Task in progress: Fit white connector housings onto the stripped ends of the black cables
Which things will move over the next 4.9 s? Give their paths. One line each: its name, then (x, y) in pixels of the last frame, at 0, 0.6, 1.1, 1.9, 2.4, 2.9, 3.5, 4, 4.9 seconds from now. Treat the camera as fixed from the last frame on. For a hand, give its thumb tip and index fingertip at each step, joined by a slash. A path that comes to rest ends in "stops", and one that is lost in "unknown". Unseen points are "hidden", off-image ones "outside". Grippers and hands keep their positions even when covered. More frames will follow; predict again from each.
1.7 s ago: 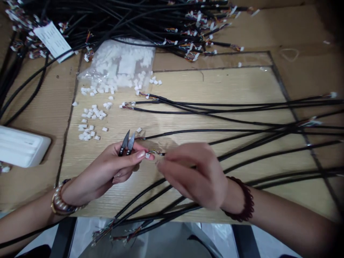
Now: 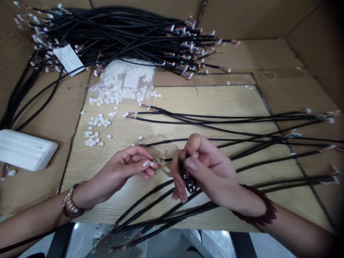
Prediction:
black thread snips: (189, 178) (161, 166) (159, 165) (158, 166) (159, 167) (158, 167) (158, 171) (157, 171) (158, 167)
black cable with stripped end: (231, 144) (208, 139) (207, 141) (207, 142) stops
white connector housing: (152, 163) (146, 157) (148, 160) (148, 161) (148, 163) (147, 164) (145, 168) (146, 169) (149, 167)
left hand: (152, 162)/(153, 159) (147, 156)/(144, 156) (149, 157)/(146, 160) (150, 158)/(147, 162) (149, 160)/(147, 163) (153, 168)/(147, 164) (147, 170)/(144, 171) (148, 169)/(144, 172) (150, 167)/(146, 167)
right hand: (184, 159)/(188, 161) (155, 171)/(159, 165) (155, 170)/(161, 169) (154, 171)/(163, 170) (154, 170)/(164, 172) (154, 171)/(164, 172) (153, 174)/(161, 179) (152, 175)/(159, 183) (155, 166)/(166, 178)

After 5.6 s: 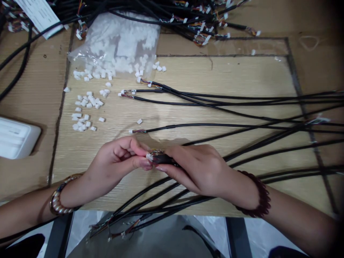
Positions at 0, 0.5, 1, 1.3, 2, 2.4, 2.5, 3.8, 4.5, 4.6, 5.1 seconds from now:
black thread snips: (164, 159) (164, 159) (162, 163) (163, 165) (159, 165) hidden hidden (182, 182) (179, 175) (178, 175) (176, 171)
black cable with stripped end: (226, 133) (224, 132) (222, 134) (222, 134) (219, 136) (219, 137) (219, 137) (217, 140) (219, 134) stops
white connector housing: (149, 156) (150, 159) (149, 162) (149, 162) (149, 164) (149, 166) (149, 167) (149, 172) (151, 161) (150, 157) (149, 157)
left hand: (156, 159)/(144, 159) (154, 166)/(148, 161) (151, 166)/(146, 166) (150, 166)/(146, 169) (150, 166)/(144, 169) (152, 168)/(144, 170) (152, 168)/(144, 169) (151, 174)/(145, 175) (153, 164)/(147, 163) (153, 162)/(147, 160) (152, 163)/(146, 158)
right hand: (158, 168)/(164, 160) (157, 166)/(168, 164) (157, 171)/(166, 168) (155, 171)/(167, 175) (152, 172)/(172, 184) (150, 172)/(173, 186) (150, 173)/(172, 189) (153, 168)/(184, 191) (159, 168)/(173, 182) (159, 167)/(173, 180) (160, 181)/(157, 178)

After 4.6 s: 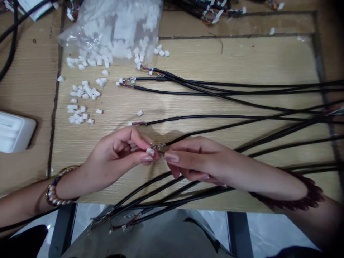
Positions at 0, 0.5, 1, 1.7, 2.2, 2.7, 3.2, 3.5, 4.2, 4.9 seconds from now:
black thread snips: (182, 170) (180, 166) (173, 163) (164, 157) (162, 158) (164, 157) (175, 160) (174, 159) (180, 159) (181, 161)
black cable with stripped end: (231, 125) (228, 125) (223, 125) (235, 123) (232, 125) (226, 126) (222, 126) stops
left hand: (155, 157)/(148, 154) (153, 158)/(147, 152) (153, 160)/(144, 157) (158, 158)/(139, 155) (156, 159)/(143, 154) (156, 156)/(144, 150) (154, 158)/(142, 149) (154, 157)/(141, 148) (147, 143)/(149, 148) (154, 148)/(155, 147)
right hand: (161, 161)/(176, 175) (162, 176)/(159, 173) (167, 170)/(158, 161) (164, 161)/(166, 165) (169, 163)/(166, 167) (167, 161)/(166, 163) (164, 160)/(165, 159) (164, 163)/(165, 153) (168, 154)/(167, 151) (170, 155)/(168, 155)

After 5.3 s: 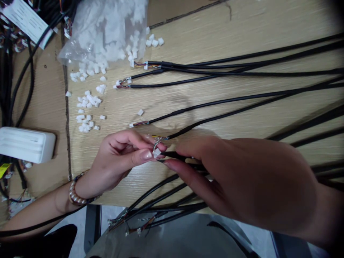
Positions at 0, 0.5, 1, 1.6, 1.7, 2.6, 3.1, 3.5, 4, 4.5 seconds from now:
black thread snips: (190, 161) (190, 162) (189, 162) (188, 162) (188, 162) (188, 163) (172, 157) (167, 158) (169, 155) (171, 155)
right hand: (178, 156)/(176, 157) (179, 158)/(180, 162) (179, 156)/(179, 161) (181, 154)/(175, 155) (182, 153)/(176, 156) (179, 156)/(177, 155) (176, 163)/(190, 174) (180, 163)/(189, 178) (176, 160)/(195, 173) (177, 163)/(196, 174)

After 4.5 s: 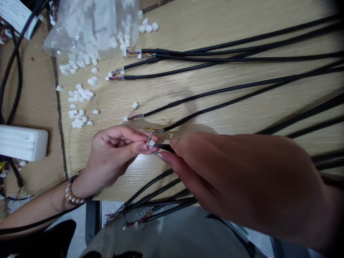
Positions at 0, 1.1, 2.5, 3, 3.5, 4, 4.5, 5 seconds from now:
black thread snips: (167, 148) (167, 149) (164, 150) (188, 157) (183, 159) (185, 159) (184, 159) (182, 158)
black cable with stripped end: (234, 99) (231, 102) (233, 102) (229, 96) (226, 94) (225, 94) (226, 95) (228, 96)
white connector housing: (152, 143) (152, 143) (153, 146) (146, 138) (148, 138) stops
right hand: (173, 156)/(193, 167) (173, 155)/(195, 170) (177, 154)/(177, 163) (167, 146)/(176, 149) (175, 152)/(178, 166) (179, 158)/(174, 163) (175, 157)/(173, 163) (175, 159)/(163, 153)

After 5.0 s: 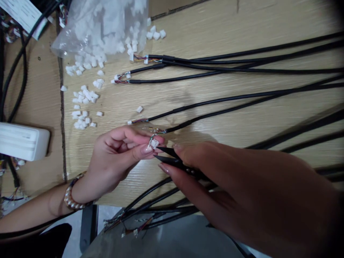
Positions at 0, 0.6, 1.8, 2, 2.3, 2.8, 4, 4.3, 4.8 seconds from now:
black thread snips: (186, 165) (183, 167) (189, 174) (188, 175) (190, 174) (192, 167) (198, 168) stops
black cable with stripped end: (236, 107) (233, 111) (229, 110) (229, 110) (231, 110) (230, 112) (236, 110) (235, 112) (240, 111)
white connector housing: (154, 143) (152, 147) (151, 151) (151, 151) (151, 151) (152, 145) (156, 148) stops
left hand: (157, 146)/(150, 144) (153, 149)/(148, 148) (155, 156)/(156, 152) (154, 157)/(156, 152) (152, 158)/(155, 154) (157, 149)/(154, 154) (158, 152)/(157, 152) (160, 153)/(159, 154) (160, 153)/(161, 154)
right hand: (178, 166)/(166, 159) (175, 167)/(170, 170) (167, 169)/(168, 174) (166, 165)/(168, 170) (166, 167)/(167, 170) (168, 160)/(167, 163) (171, 159)/(174, 163) (172, 158)/(169, 160) (170, 158)/(172, 166)

